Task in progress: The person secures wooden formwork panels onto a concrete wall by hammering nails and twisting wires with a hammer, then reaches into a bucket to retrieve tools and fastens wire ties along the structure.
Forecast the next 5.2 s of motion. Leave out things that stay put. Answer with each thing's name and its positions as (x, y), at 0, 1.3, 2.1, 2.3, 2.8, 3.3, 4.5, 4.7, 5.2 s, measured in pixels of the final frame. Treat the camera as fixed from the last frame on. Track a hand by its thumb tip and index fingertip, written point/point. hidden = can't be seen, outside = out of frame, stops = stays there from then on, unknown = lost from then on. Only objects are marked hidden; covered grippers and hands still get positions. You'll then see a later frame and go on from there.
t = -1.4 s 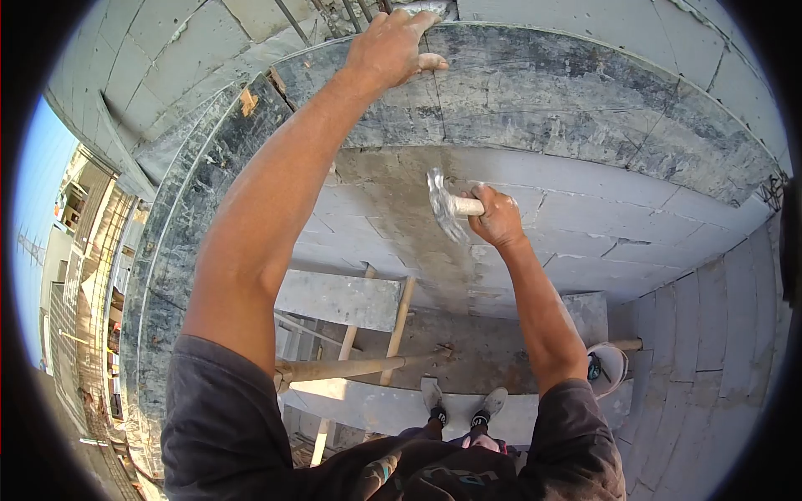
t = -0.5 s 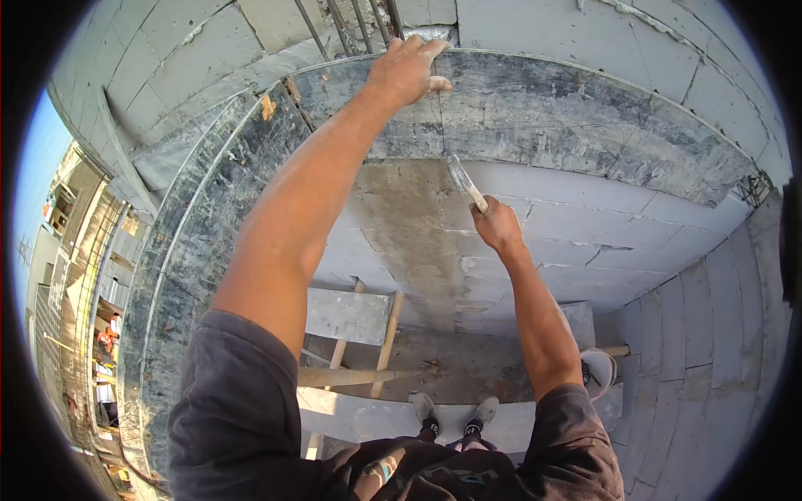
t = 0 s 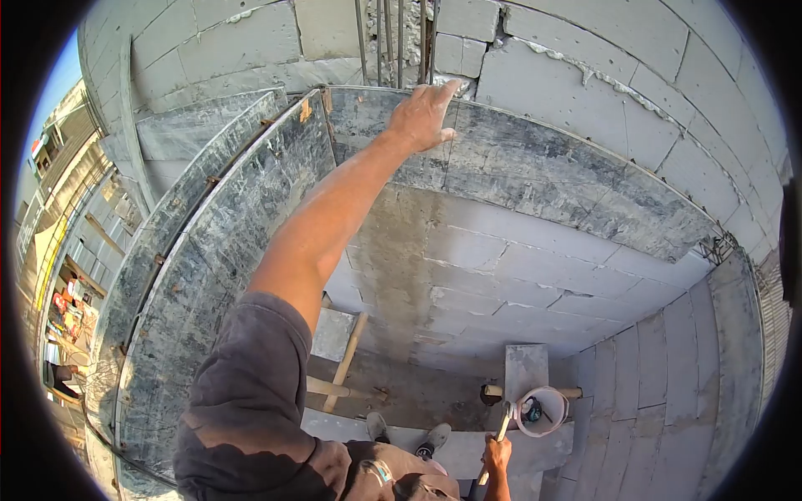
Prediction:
claw hammer with wooden handle: (501, 428) (495, 478) (474, 494) (471, 495) (495, 460) (453, 442) (428, 469) (450, 455) (477, 403)
metal nail: hidden hidden hidden hidden hidden hidden hidden (531, 417) (490, 381)
left hand: (451, 134)/(455, 83) (331, 106)/(334, 85) (333, 103)/(336, 86) (333, 101)/(336, 84) (455, 254)/(446, 243) (461, 428)/(458, 436) (434, 468)/(427, 472) (461, 454)/(449, 448) (491, 396)/(490, 402)
right hand: (488, 436)/(489, 444) (458, 450)/(462, 460) (452, 469)/(454, 481) (452, 482)/(453, 493) (481, 472)/(483, 476) (501, 440)/(495, 440) (538, 419)/(536, 420) (538, 419)/(537, 422) (482, 419)/(487, 408)

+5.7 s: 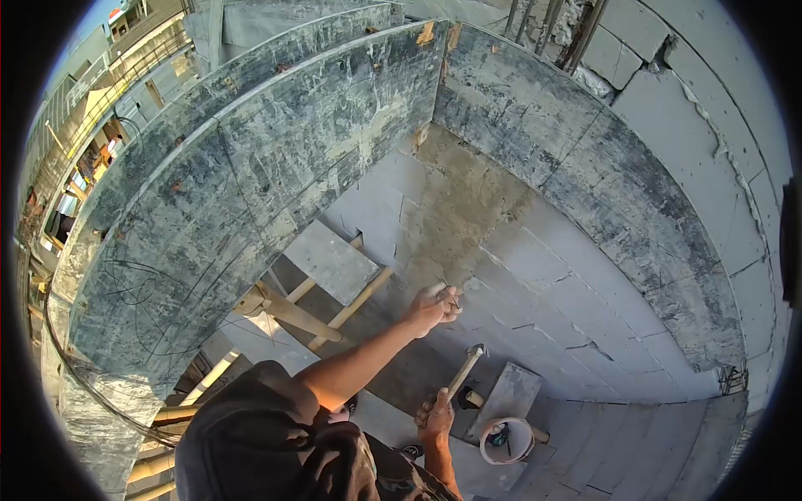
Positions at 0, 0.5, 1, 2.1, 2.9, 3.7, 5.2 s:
claw hammer with wooden handle: (462, 373) (442, 385) (460, 323) (459, 166) (462, 163) (480, 154) (480, 178)
metal nail: (452, 297) (455, 142) (455, 135) (453, 133) (449, 132) (455, 129) (459, 134)
left hand: (455, 289)/(460, 294) (449, 138)/(456, 140) (446, 129)/(454, 131) (452, 125)/(454, 126) (450, 124)/(452, 124) (448, 125)/(451, 125) (454, 128)/(458, 130)
right hand: (446, 390)/(438, 401) (412, 409)/(407, 420) (421, 348)/(426, 359) (447, 203)/(458, 214) (452, 199)/(463, 208) stops

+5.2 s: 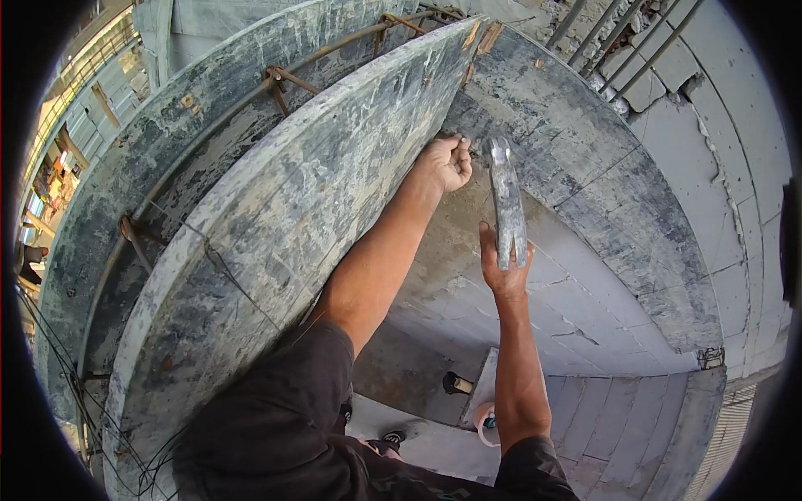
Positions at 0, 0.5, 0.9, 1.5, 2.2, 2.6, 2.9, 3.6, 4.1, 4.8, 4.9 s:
claw hammer with wooden handle: (506, 207) (498, 208) (481, 190) (477, 201) (487, 268) (441, 455) (441, 472) (440, 497) outside outside outside
left hand: (458, 135)/(463, 138) (453, 133)/(459, 145) (446, 124)/(454, 141) (445, 127)/(450, 143) (446, 128)/(452, 146) (626, 180)/(611, 154) (661, 184)/(647, 129) (705, 236)/(713, 194) (703, 312)/(721, 290) (699, 319)/(718, 293) (699, 318)/(717, 292)
right hand: (479, 229)/(487, 234) (483, 242)/(487, 254) (476, 225)/(484, 234) (477, 229)/(484, 230) (467, 299)/(473, 309) (430, 442)/(436, 450) (448, 456)/(449, 462) (427, 497)/outside outside outside outside

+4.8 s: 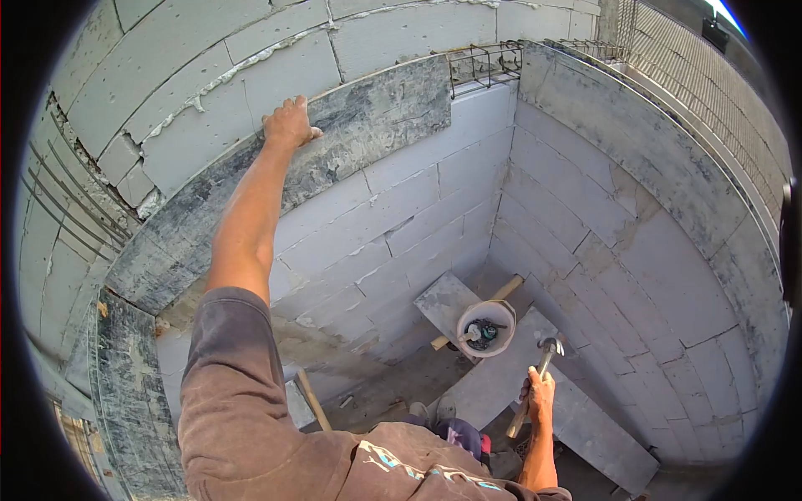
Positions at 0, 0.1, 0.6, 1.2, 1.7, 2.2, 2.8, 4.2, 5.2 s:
claw hammer with wooden handle: (536, 376) (544, 344) (489, 260) (489, 151) (503, 163) (461, 148) (481, 267) (468, 311) hidden
right hand: (528, 374)/(527, 380) (523, 365)/(525, 373) (473, 293)/(476, 301) (456, 170)/(458, 178) (456, 174)/(458, 183) (444, 178)/(447, 189) (471, 290)/(475, 297) unknown

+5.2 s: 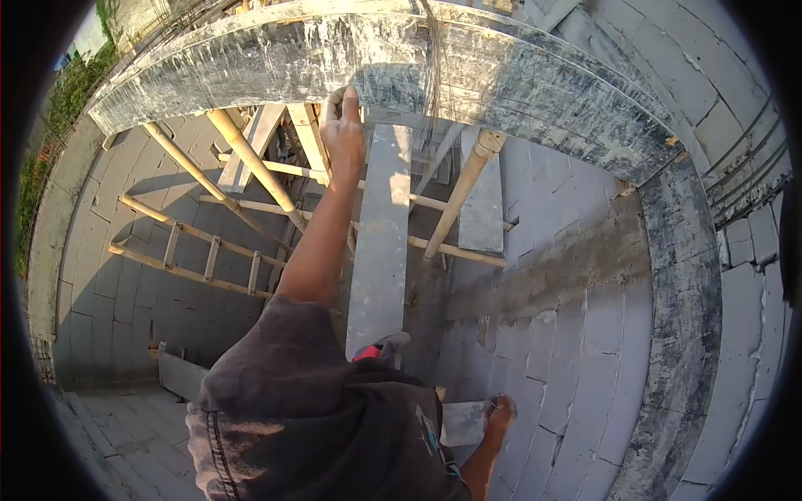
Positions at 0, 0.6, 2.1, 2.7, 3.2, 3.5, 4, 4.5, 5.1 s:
thin tie wire strand: hidden (460, 86) (510, 96) (547, 211) (565, 417) (508, 360) (453, 211) (501, 309) (418, 444)
left hand: (391, 139)/(388, 128) (441, 83)/(435, 78) (435, 79)/(426, 72) (453, 80)/(441, 73) (450, 77)/(435, 69) (448, 74)/(432, 66) (449, 74)/(432, 64) (447, 74)/(428, 66) (455, 75)/(436, 53)
right hand: (502, 396)/(498, 394) (461, 88)/(465, 91) (535, 97)/(532, 98) (556, 223)/(552, 220) (571, 409)/(568, 405) (515, 358)/(509, 358) (459, 196)/(454, 204) (504, 294)/(502, 304) (443, 479)/(438, 476)

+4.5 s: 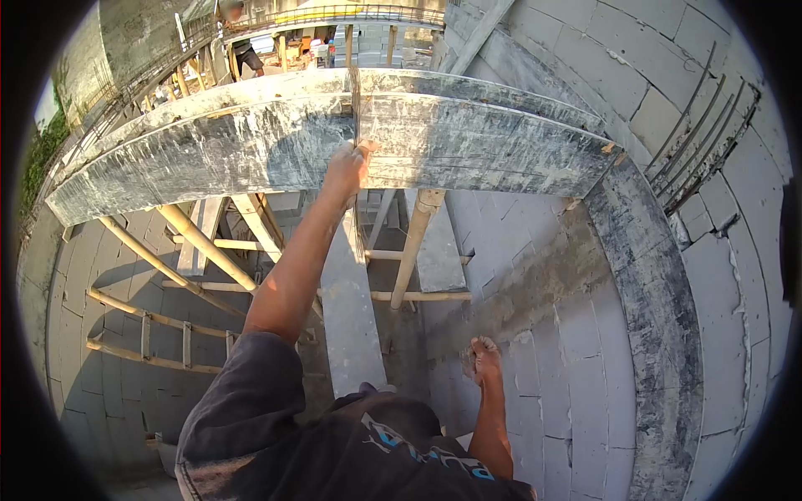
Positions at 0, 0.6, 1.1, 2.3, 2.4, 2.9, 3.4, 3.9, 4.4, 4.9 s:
thin tie wire strand: (474, 353) (433, 487) outside outside outside outside outside outside outside outside
left hand: (377, 152)/(358, 144) (385, 154)/(363, 131) (562, 408)/(569, 379) outside outside outside outside outside outside (630, 500)/(632, 500)
right hand: (473, 339)/(473, 348) outside outside outside outside outside outside outside outside outside

